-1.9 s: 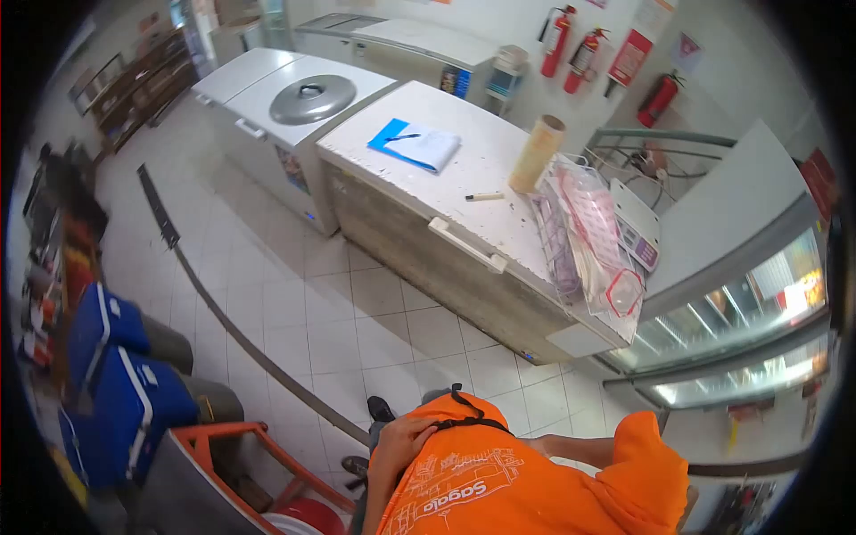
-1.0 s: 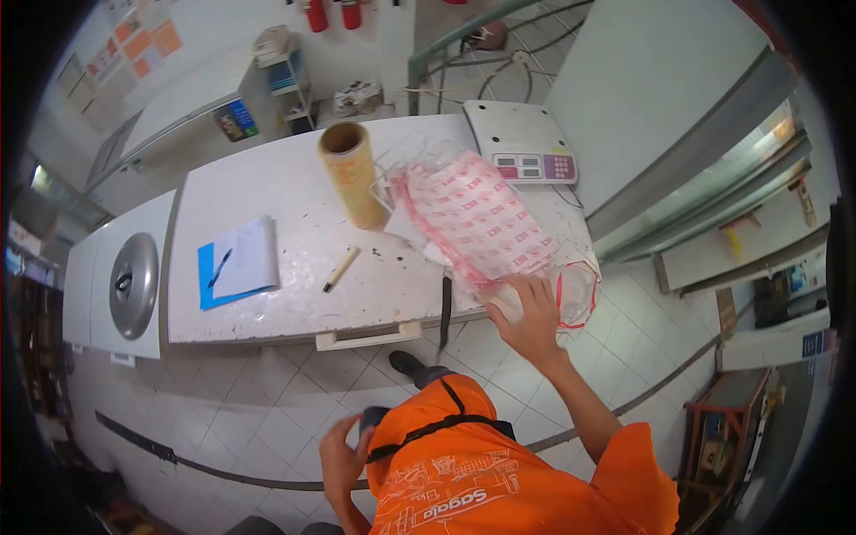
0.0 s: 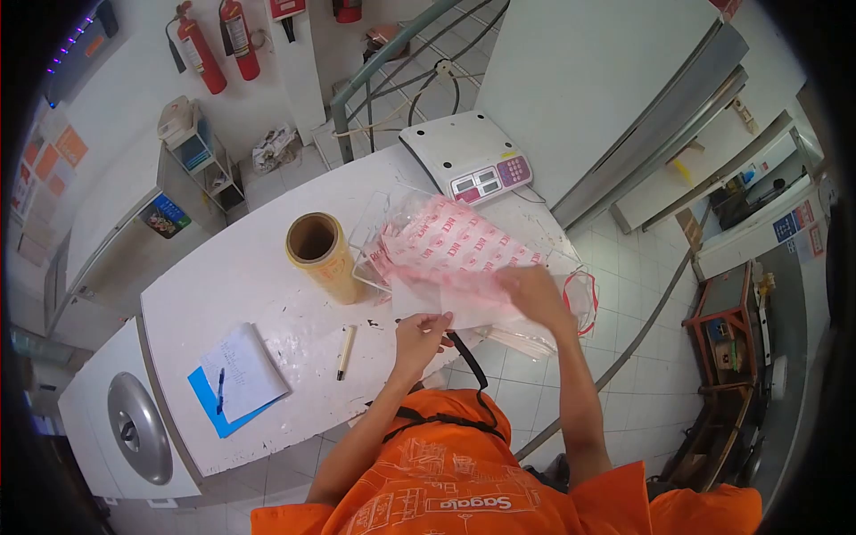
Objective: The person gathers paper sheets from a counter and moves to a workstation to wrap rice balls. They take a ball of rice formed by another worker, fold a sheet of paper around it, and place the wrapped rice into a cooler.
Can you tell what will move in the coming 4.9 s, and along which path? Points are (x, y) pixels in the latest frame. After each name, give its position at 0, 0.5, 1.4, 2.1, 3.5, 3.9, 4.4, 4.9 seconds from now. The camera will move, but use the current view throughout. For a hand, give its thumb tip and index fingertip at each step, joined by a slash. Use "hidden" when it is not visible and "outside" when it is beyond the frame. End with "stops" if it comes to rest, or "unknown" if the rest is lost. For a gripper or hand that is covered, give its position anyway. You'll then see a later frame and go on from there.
stack of white wrapping papers: (468, 300) (467, 293) (459, 338) (238, 408) (248, 317) (247, 313) (266, 352) (266, 334)
single translucent paper sheet: (417, 297) (415, 282) (347, 362) (261, 377) (169, 381) (217, 371) (220, 374) (211, 378)
left hand: (449, 312)/(446, 320) (423, 296)/(432, 311) (300, 417)/(311, 426) (228, 396)/(221, 390) (154, 365)/(151, 359) (249, 411)/(255, 404) (234, 399)/(223, 390) (190, 381)/(186, 378)
right hand: (504, 280)/(503, 283) (474, 322)/(474, 306) (568, 309)/(555, 288) (261, 367)/(259, 356) (272, 291)/(283, 284) (274, 307)/(292, 303) (300, 336)/(306, 331) (300, 318)/(309, 312)

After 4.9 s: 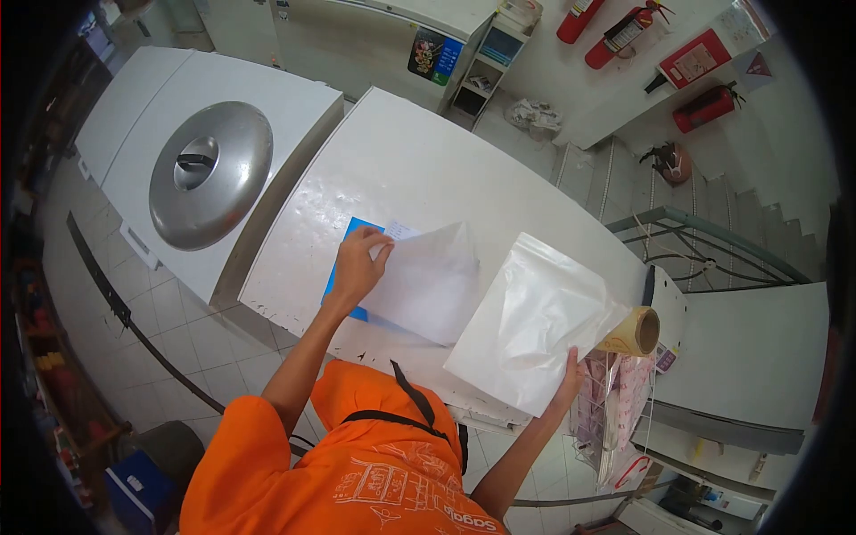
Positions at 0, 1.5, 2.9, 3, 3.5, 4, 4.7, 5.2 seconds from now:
stack of white wrapping papers: (535, 324) (449, 288) (510, 450) (511, 451) (525, 453) (527, 467) (466, 510) outside
single translucent paper sheet: (425, 281) (415, 313) hidden hidden hidden hidden hidden hidden
stack of cream wrapping papers: hidden hidden (601, 462) (601, 462) (601, 462) (610, 455) (674, 450) outside
clear plastic sleeve: hidden hidden hidden hidden hidden hidden (676, 460) outside
left hand: (390, 250)/(388, 242) (385, 297)/(374, 287) (622, 482)/(626, 479) (612, 486)/(615, 482) (627, 479)/(629, 477) (617, 474)/(623, 469) (715, 446)/(710, 432) outside
right hand: (573, 349)/(567, 341) (496, 288)/(500, 278) (519, 479)/(512, 473) (518, 479)/(511, 474) (529, 476)/(524, 471) (533, 492)/(528, 486) outside/(465, 531) outside

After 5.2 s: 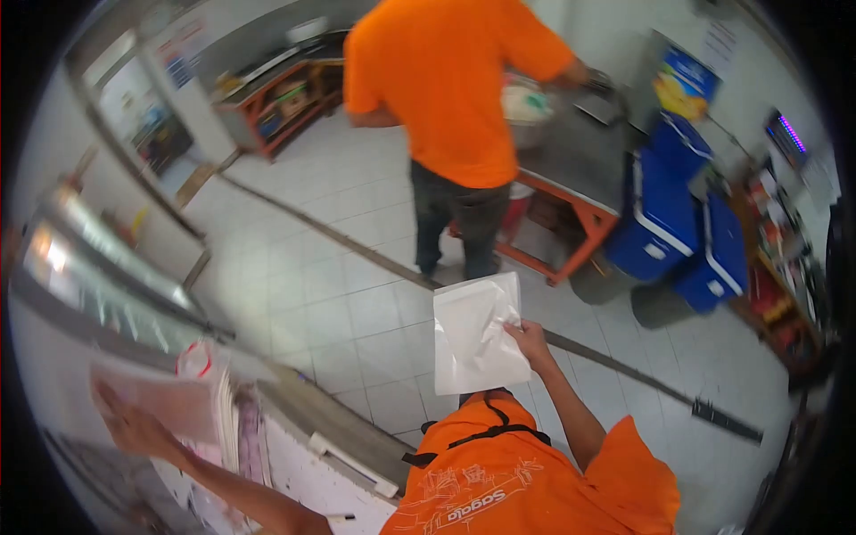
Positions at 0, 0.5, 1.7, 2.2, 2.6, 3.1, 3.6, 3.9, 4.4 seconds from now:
stack of white wrapping papers: (479, 333) (561, 294) (666, 198) stops
stack of cream wrapping papers: (158, 404) (472, 240) (615, 157) (617, 127) (613, 117) (580, 185) (580, 173) stops
clear plastic sleeve: (158, 404) (467, 241) (611, 159) (613, 128) (611, 118) (580, 185) (580, 173) stops
left hand: (108, 391)/(100, 380) (470, 279)/(458, 279) (628, 132)/(624, 130) (632, 99)/(625, 98) (629, 89)/(624, 93) (590, 175)/(576, 164) (584, 165)/(586, 151) (587, 182)/(588, 165) (591, 190)/(585, 166)
right hand: (506, 325)/(506, 327) (623, 210)/(615, 212) (686, 203)/(689, 207) (687, 203)/(693, 204) (670, 170)/(670, 171) (602, 186)/(596, 190) (599, 184)/(600, 179) (596, 187)/(597, 184) (593, 186)/(595, 186)

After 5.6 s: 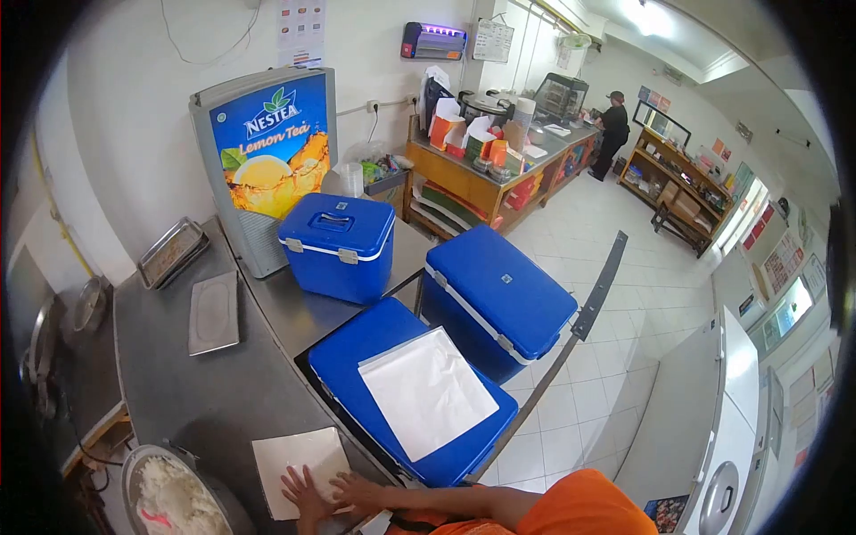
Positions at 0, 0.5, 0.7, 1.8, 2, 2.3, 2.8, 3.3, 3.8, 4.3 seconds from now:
left hand: (351, 505)/(301, 469) (345, 485)/(309, 459) (342, 478)/(307, 460) (355, 488)/(337, 462) (355, 494)/(338, 463) (358, 498)/(339, 465) (353, 483)/(329, 452) (327, 484)/(325, 483) stops
right hand: (353, 508)/(340, 498) (348, 500)/(347, 500) (346, 481)/(346, 480) (356, 483)/(354, 473) (353, 485)/(354, 474) (349, 483)/(360, 477) (353, 509)/(354, 503) (357, 491)/(359, 489) (352, 474)/(351, 463) (358, 474)/(352, 462)

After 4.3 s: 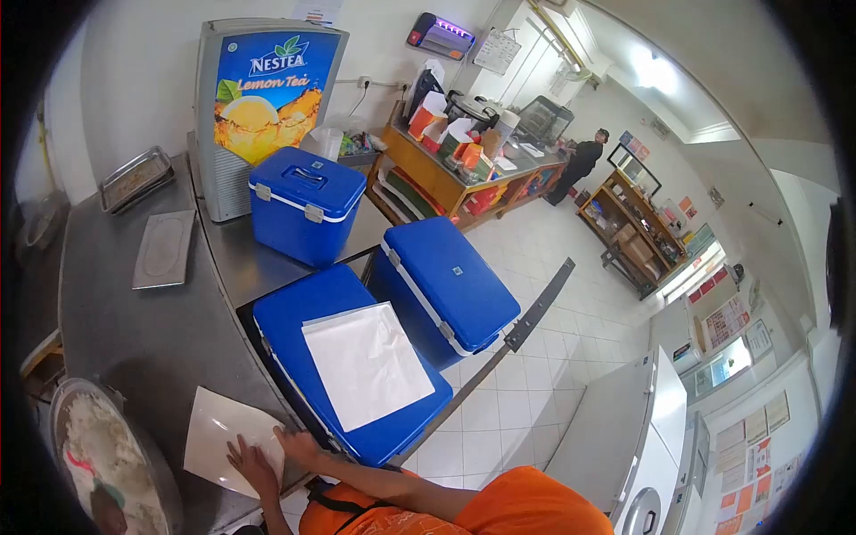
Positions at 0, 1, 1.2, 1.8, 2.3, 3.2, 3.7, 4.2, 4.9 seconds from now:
stack of cream wrapping papers: (234, 441) (234, 441) (235, 441) (233, 442) (232, 440) (232, 441) (231, 441) (246, 436) (276, 430)
clear plastic sleeve: (234, 441) (234, 441) (235, 441) (233, 442) (232, 440) (231, 441) (232, 443) (243, 440) (267, 429)
left hand: (256, 451)/(256, 449) (247, 450)/(237, 439) (248, 449)/(239, 440) (249, 449)/(244, 442) (250, 449)/(245, 443) (254, 447)/(249, 442) (241, 446)/(237, 442) (203, 444)/(196, 440) (207, 422)/(207, 421)
right hand: (285, 441)/(281, 428) (284, 454)/(275, 445) (280, 463)/(279, 452) (268, 465)/(269, 464) (269, 460)/(276, 450) (261, 452)/(261, 451) (264, 450)/(265, 449) (265, 437)/(266, 437) (325, 431)/(324, 429)

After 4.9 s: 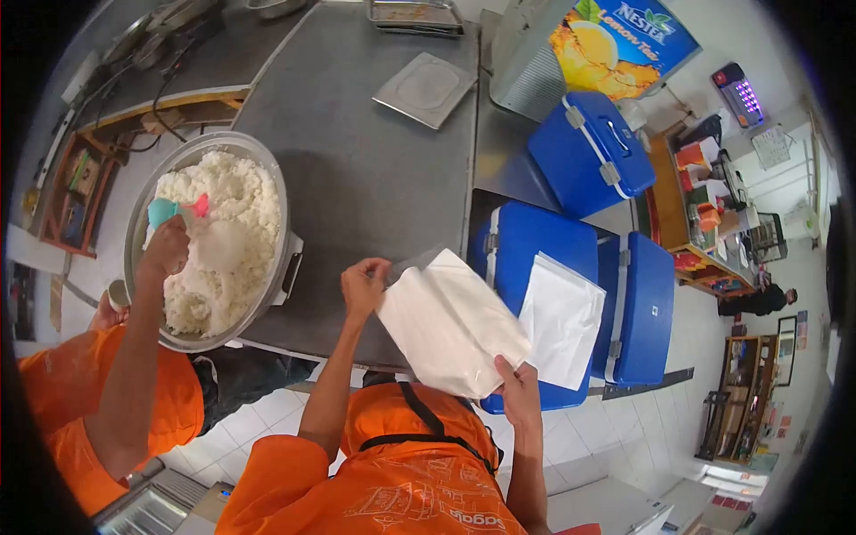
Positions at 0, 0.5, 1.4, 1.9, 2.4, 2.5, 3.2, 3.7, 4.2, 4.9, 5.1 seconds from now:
stack of cream wrapping papers: (451, 322) (476, 347) (528, 332) (564, 320) (514, 294) (508, 280) (390, 289) (379, 283) (379, 282) (383, 274) (383, 274)
clear plastic sleeve: (435, 312) (444, 330) (420, 322) (399, 314) (399, 314) (399, 314) (399, 314) (399, 314) (399, 314) hidden hidden
left hand: (381, 264)/(380, 263) (412, 290)/(408, 310) unknown
right hand: (501, 360)/(496, 355) (519, 382)/(517, 381) unknown

